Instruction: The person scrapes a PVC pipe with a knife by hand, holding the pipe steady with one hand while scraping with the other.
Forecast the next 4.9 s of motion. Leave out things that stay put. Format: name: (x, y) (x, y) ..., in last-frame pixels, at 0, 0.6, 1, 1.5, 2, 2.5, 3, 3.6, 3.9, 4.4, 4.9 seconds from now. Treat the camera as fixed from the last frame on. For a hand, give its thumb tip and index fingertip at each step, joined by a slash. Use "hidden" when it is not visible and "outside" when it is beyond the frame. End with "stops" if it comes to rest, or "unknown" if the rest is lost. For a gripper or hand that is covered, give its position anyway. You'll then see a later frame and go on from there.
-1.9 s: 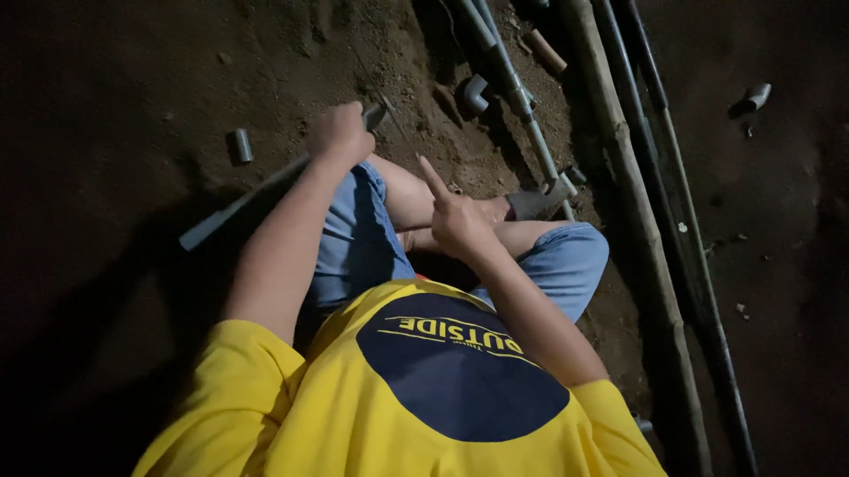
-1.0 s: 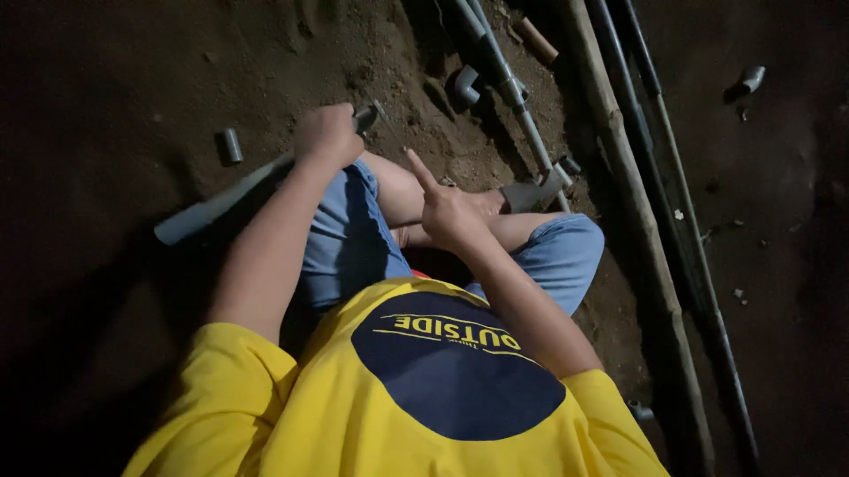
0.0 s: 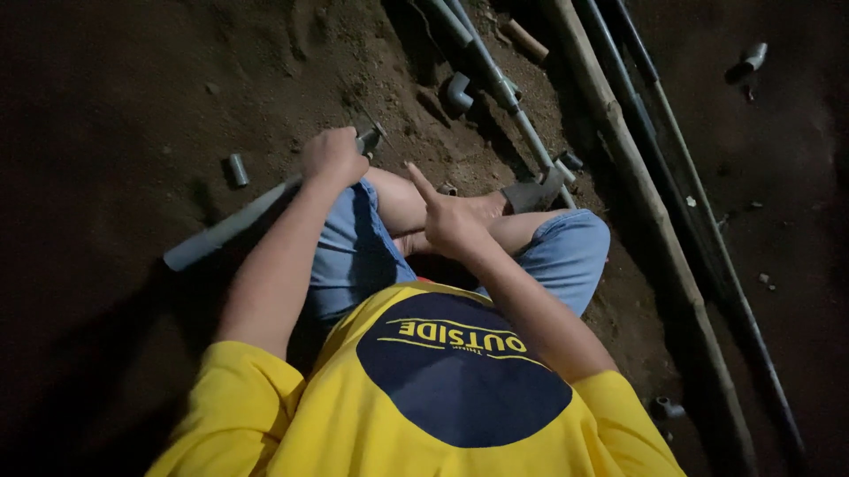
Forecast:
right hand: (416, 225)/(415, 164) (421, 197)/(399, 152) (437, 224)/(418, 174) (439, 231)/(420, 186) (449, 229)/(425, 191) (444, 225)/(425, 176) (450, 234)/(414, 199) (397, 241)/(412, 180) (434, 219)/(416, 164) (433, 221)/(420, 169) (422, 216)/(404, 162)

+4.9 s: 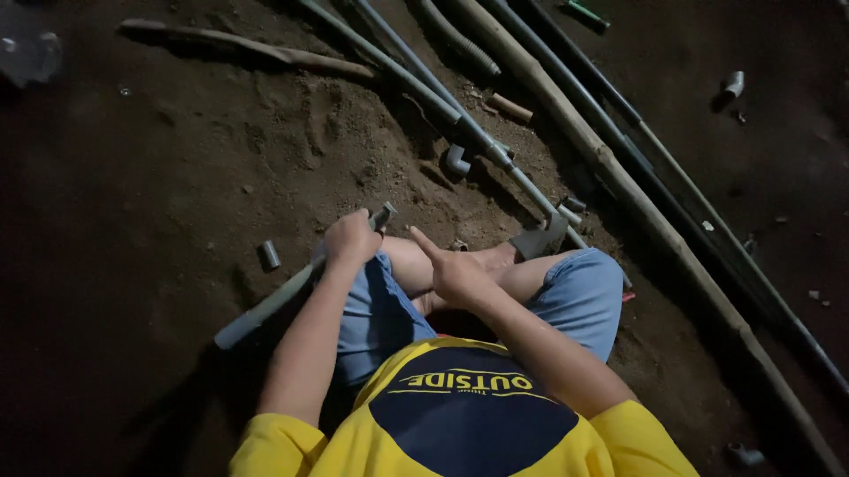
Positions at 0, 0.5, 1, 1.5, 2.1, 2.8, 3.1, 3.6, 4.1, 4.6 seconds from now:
grey PVC pipe with flared end: (302, 278) (349, 219) (322, 245) (325, 259) (321, 252) (324, 252) (322, 253) (327, 256) (345, 251) (339, 237)
thin metal knife blade: (395, 215) (395, 218) (414, 221) (450, 226) (456, 226) (446, 225) (431, 221) (436, 230) (428, 215) (392, 188)
left hand: (368, 232)/(363, 215) (367, 227)/(342, 209) (391, 196)/(378, 205) (413, 206)/(396, 180) (410, 222)/(396, 197) (388, 211)/(389, 215) (381, 207)/(380, 203) (382, 209)/(382, 206) (398, 233)/(394, 228) (394, 206)/(392, 211)
right hand: (438, 272)/(415, 226) (443, 272)/(425, 232) (481, 300)/(474, 268) (493, 308)/(488, 267) (495, 304)/(482, 269) (489, 300)/(478, 264) (487, 307)/(472, 274) (463, 285)/(455, 265) (458, 268)/(450, 241) (452, 269)/(444, 238)

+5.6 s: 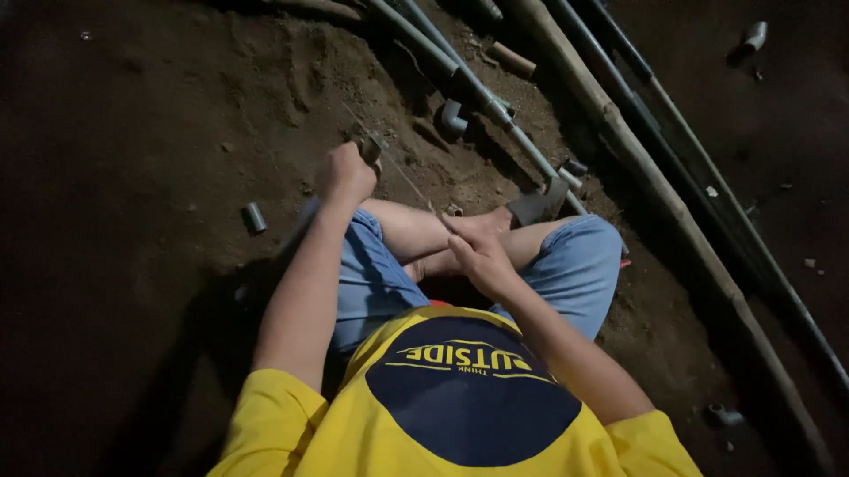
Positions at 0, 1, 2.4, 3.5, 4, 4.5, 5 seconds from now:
grey PVC pipe with flared end: (305, 223) (294, 222) (317, 230) (287, 228) (295, 229) (308, 224) (312, 226)
thin metal knife blade: (398, 168) (400, 184) (421, 186) (381, 188) (401, 194) (412, 185) (415, 180)
left hand: (359, 167)/(359, 166) (354, 171)/(356, 171) (386, 190)/(385, 183) (342, 175)/(342, 171) (364, 190)/(362, 182) (373, 183)/(376, 177) (378, 183)/(381, 173)
right hand: (451, 238)/(441, 218) (446, 242)/(434, 231) (443, 226)/(435, 209) (430, 248)/(418, 237) (426, 233)/(421, 213) (441, 225)/(432, 210) (442, 228)/(435, 209)

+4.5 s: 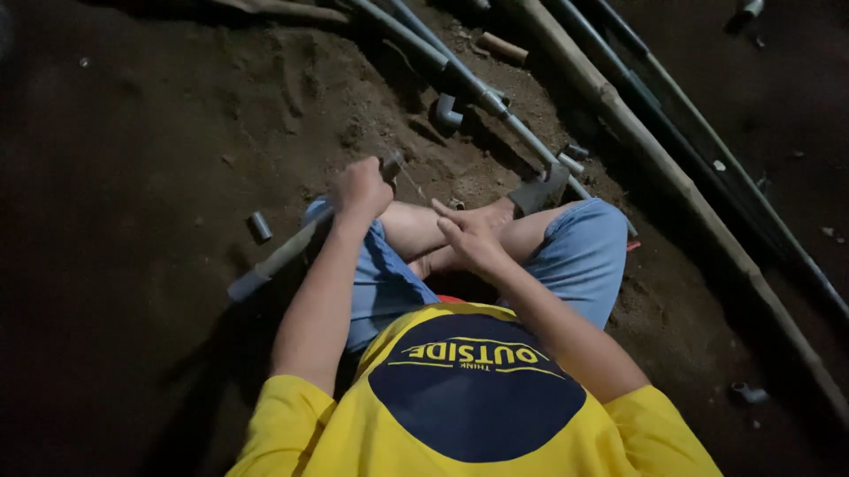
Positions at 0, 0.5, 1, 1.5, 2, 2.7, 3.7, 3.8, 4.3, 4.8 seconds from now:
left hand: (374, 184)/(376, 178) (379, 184)/(381, 174) (366, 177)/(367, 175) (355, 176)/(358, 173) (351, 174)/(353, 171) (355, 174)/(358, 171) (374, 192)/(376, 189) (375, 184)/(377, 180) (358, 173)/(361, 165) (350, 176)/(360, 170)
right hand: (444, 221)/(434, 206) (446, 224)/(438, 205) (446, 231)/(439, 210) (446, 239)/(436, 219) (445, 239)/(434, 218) (444, 230)/(435, 210) (443, 229)/(433, 212) (445, 225)/(437, 206) (444, 228)/(437, 206) (446, 235)/(436, 216)

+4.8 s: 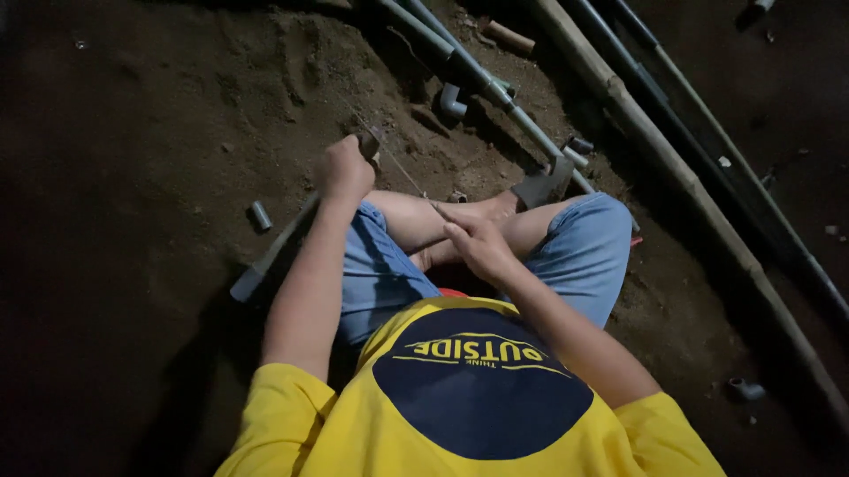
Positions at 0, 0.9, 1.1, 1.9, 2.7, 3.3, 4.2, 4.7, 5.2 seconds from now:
grey PVC pipe with flared end: (304, 216) (320, 219) (322, 217) (322, 220) (329, 214) (326, 223) (315, 223) stops
thin metal knife blade: (401, 167) (431, 185) (432, 181) (411, 148) (428, 162) (432, 175) (454, 173) (427, 165) (422, 169)
left hand: (350, 163)/(360, 157) (389, 175)/(389, 175) (391, 173)/(392, 170) (381, 171)/(381, 175) (381, 169)/(384, 173) (389, 170)/(385, 168) (382, 171)/(380, 178) (381, 172)/(376, 190) (388, 172)/(381, 185)
right hand: (447, 227)/(437, 206) (453, 218)/(447, 198) (454, 218)/(448, 195) (452, 217)/(448, 192) (462, 205)/(452, 186) (471, 235)/(462, 205) (494, 249)/(490, 217) (479, 251)/(464, 212) (474, 248)/(454, 210)

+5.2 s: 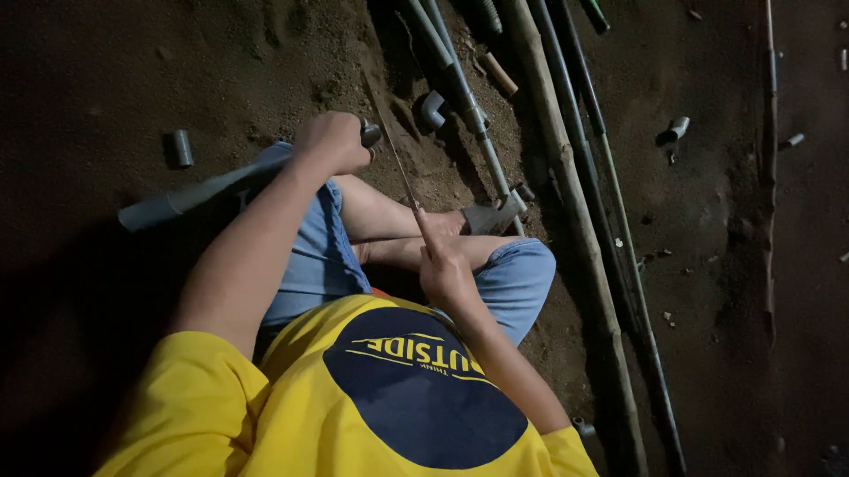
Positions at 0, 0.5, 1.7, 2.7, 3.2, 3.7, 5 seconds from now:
thin metal knife blade: (395, 154) (388, 137) (394, 151) (395, 153) (398, 149) (388, 148) (383, 155)
left hand: (353, 145)/(343, 156) (350, 134)/(340, 137) (347, 151)/(342, 165) (358, 158)/(350, 164) (361, 162)/(351, 172) (351, 138)/(345, 144) (338, 133)/(333, 148)
right hand: (421, 246)/(417, 204) (422, 226)/(414, 188) (418, 224)/(405, 178) (423, 219)/(409, 174) (415, 233)/(398, 186) (408, 227)/(393, 189) (418, 222)/(401, 177)

